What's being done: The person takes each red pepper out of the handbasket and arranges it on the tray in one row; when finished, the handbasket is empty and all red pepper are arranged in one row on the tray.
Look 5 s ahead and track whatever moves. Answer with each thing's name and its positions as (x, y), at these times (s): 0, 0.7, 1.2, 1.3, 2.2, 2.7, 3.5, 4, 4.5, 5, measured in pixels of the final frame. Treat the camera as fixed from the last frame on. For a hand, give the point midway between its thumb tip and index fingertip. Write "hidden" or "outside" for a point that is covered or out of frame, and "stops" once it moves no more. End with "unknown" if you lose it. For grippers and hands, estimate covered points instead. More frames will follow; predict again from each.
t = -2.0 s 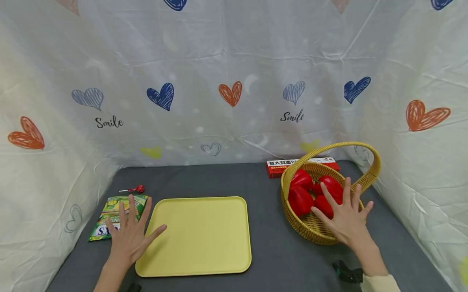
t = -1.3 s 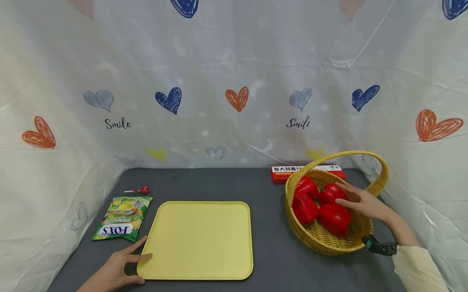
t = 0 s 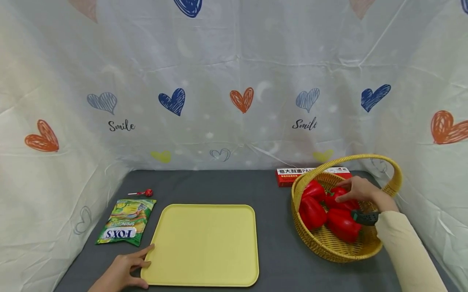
red bell pepper: (341, 199) (340, 198) (340, 192) (340, 191) (342, 213) (311, 221) (249, 221) (220, 211) (199, 207) (177, 202)
right hand: (336, 195) (337, 194) (342, 189) (343, 189) (349, 209) (318, 217) (255, 217) (225, 207) (202, 203) (180, 198)

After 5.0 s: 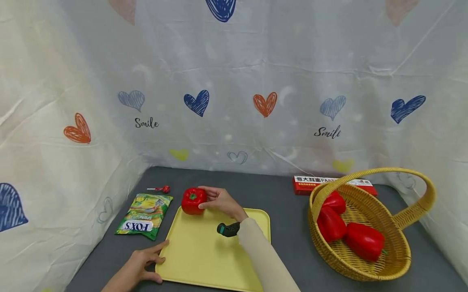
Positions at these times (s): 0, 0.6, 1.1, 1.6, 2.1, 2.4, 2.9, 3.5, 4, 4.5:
red bell pepper: (364, 241) (364, 241) (364, 241) (364, 241) (364, 241) (364, 241) (366, 242) (364, 245) (362, 230) (363, 229)
right hand: (197, 197) (192, 198) (198, 196) (236, 211) (309, 231) (358, 235) (373, 237) (364, 239) (367, 223) (366, 216)

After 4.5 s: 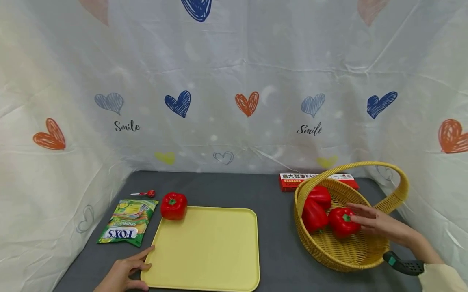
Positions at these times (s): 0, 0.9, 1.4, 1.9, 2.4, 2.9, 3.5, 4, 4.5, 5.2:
red bell pepper: (344, 222) (349, 219) (358, 226) (324, 226) (273, 221) (248, 209) (222, 207) (203, 207) (198, 207) (196, 207)
right hand: (348, 210) (354, 216) (364, 221) (332, 221) (277, 217) (252, 205) (223, 202) (204, 202) (198, 202) (197, 202)

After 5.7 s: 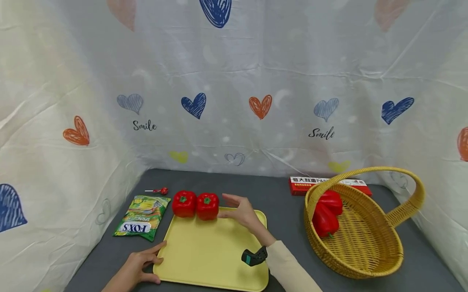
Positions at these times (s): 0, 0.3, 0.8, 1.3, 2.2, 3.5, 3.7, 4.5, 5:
red bell pepper: (325, 221) (325, 221) (325, 221) (325, 221) (328, 226) (327, 222) (327, 223) (332, 223) (345, 228)
right hand: (219, 205) (242, 216) (314, 238) (339, 225) (329, 214) (329, 220) (330, 220) (336, 219) (351, 224)

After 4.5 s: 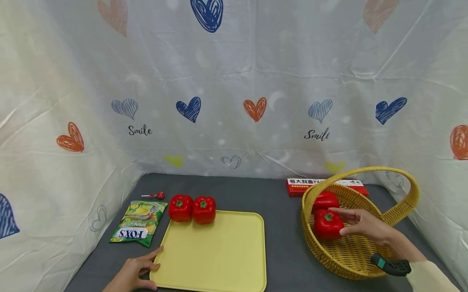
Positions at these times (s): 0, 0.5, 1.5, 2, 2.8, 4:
red bell pepper: (328, 225) (340, 229) (286, 225) (260, 222) (234, 211) (226, 212)
right hand: (333, 220) (347, 225) (290, 221) (264, 218) (237, 208) (235, 210)

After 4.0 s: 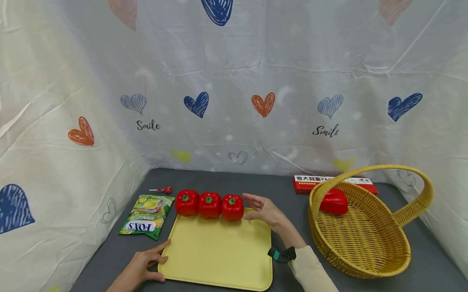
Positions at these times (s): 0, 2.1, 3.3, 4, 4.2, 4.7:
red bell pepper: (333, 202) hidden (331, 205) (345, 216) (342, 221) (298, 225)

